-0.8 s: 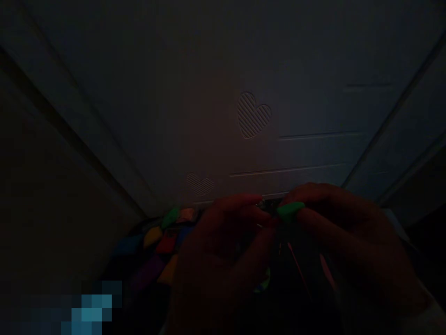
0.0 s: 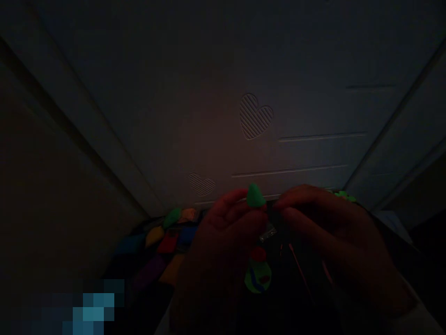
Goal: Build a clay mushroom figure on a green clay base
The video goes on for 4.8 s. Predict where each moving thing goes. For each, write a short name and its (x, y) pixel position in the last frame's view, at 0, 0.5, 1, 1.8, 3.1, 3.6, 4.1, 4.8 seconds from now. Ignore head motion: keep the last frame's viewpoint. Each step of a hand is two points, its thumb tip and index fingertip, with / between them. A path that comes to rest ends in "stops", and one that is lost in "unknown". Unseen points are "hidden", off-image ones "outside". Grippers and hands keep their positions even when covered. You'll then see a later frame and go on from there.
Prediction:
small dark green clay cone: (256, 196) (256, 199) (255, 206) (263, 213) (261, 221) (262, 220) (265, 217) (269, 213)
left hand: (261, 208)/(250, 192) (267, 209)/(251, 191) (251, 214)/(246, 198) (268, 219)/(259, 206) (271, 227)/(265, 213) (266, 227)/(262, 213) (260, 222)/(257, 213) (259, 219)/(256, 214)
right hand: (283, 218)/(275, 210) (269, 227)/(263, 216) (274, 229)/(269, 223) (282, 229)/(277, 224) (282, 231)/(276, 228) (282, 231)/(277, 230) (282, 229)/(276, 226) (282, 221)/(277, 222)

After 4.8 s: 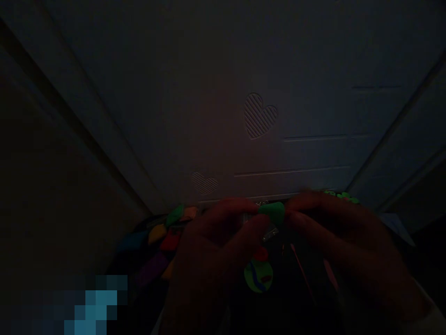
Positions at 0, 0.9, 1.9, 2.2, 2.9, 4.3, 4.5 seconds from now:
small dark green clay cone: (274, 213) (263, 209) (273, 212) (272, 216) (270, 219) (275, 218) (276, 218)
left hand: (265, 219)/(261, 213) (257, 211)/(254, 211) (263, 221)/(255, 208) (269, 226)/(263, 212) (267, 223)/(262, 215) stops
right hand: (287, 221)/(282, 222) (285, 226)/(282, 207) (284, 226)/(278, 212) (285, 228)/(279, 219) (284, 229)/(278, 220) (288, 229)/(283, 222) (289, 231)/(285, 224)

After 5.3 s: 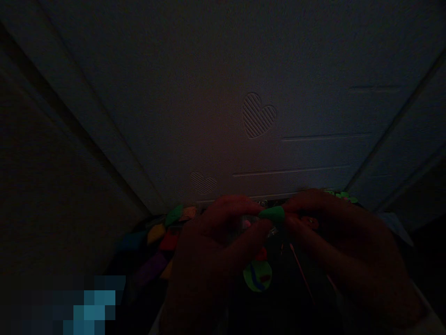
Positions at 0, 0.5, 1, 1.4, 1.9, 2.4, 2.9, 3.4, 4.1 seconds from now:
small dark green clay cone: (275, 215) (270, 217) (275, 218) (280, 224) (280, 229) (278, 221) (280, 221) (282, 232) (283, 225)
left hand: (265, 223)/(263, 213) (269, 224)/(266, 215) (269, 230)/(265, 204) (275, 241)/(274, 210) (282, 242)/(279, 220) (268, 229)/(272, 220) (280, 238)/(274, 207) (284, 247)/(287, 226) (275, 239)/(266, 205)
right hand: (284, 224)/(281, 218) (284, 226)/(278, 219) (283, 225)/(276, 218) (288, 228)/(283, 225) (292, 232)/(289, 232) (290, 234)/(285, 224) (291, 227)/(285, 218) (293, 230)/(286, 229) (294, 232)/(289, 224)

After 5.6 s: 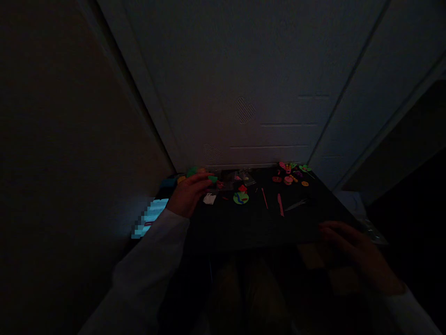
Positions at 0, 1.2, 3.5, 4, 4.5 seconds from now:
small dark green clay cone: (213, 179) (227, 180) (235, 199) stops
left hand: (210, 178)/(214, 175) (227, 180)/(229, 179) (234, 200)/(234, 196) stops
right hand: (326, 233)/(321, 228) (240, 207)/(245, 185) unknown

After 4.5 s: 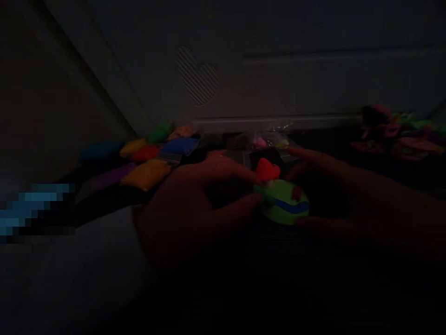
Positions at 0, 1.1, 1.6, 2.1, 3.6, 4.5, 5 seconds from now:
small dark green clay cone: (264, 194) (260, 194) (262, 192) (262, 194) (270, 191) (270, 194) (276, 199)
green clay base with red mushroom and blue stripe: (285, 202) (285, 201) (286, 202) (285, 201) (287, 198) (286, 197) (283, 192)
left hand: (261, 200)/(262, 187) (260, 199)/(259, 185) (262, 201)/(258, 185) (261, 201)/(261, 184) (266, 202)/(265, 185) (264, 200)/(269, 180) (236, 184)/(243, 141)
right hand: (301, 221)/(293, 150) (300, 219)/(289, 150) (300, 218)/(287, 150) (299, 220)/(285, 153) (301, 221)/(288, 166) (303, 220)/(287, 167) (311, 205)/(288, 160)

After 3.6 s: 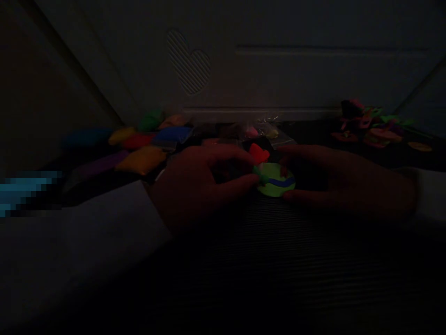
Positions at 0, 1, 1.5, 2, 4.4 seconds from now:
left hand: (258, 180)/(256, 167) (256, 178)/(260, 161) (231, 167)/(236, 128) (238, 176)/(241, 174) (246, 186)/(256, 181)
right hand: (287, 197)/(276, 152) (289, 197)/(275, 153) (296, 184)/(277, 146) unknown

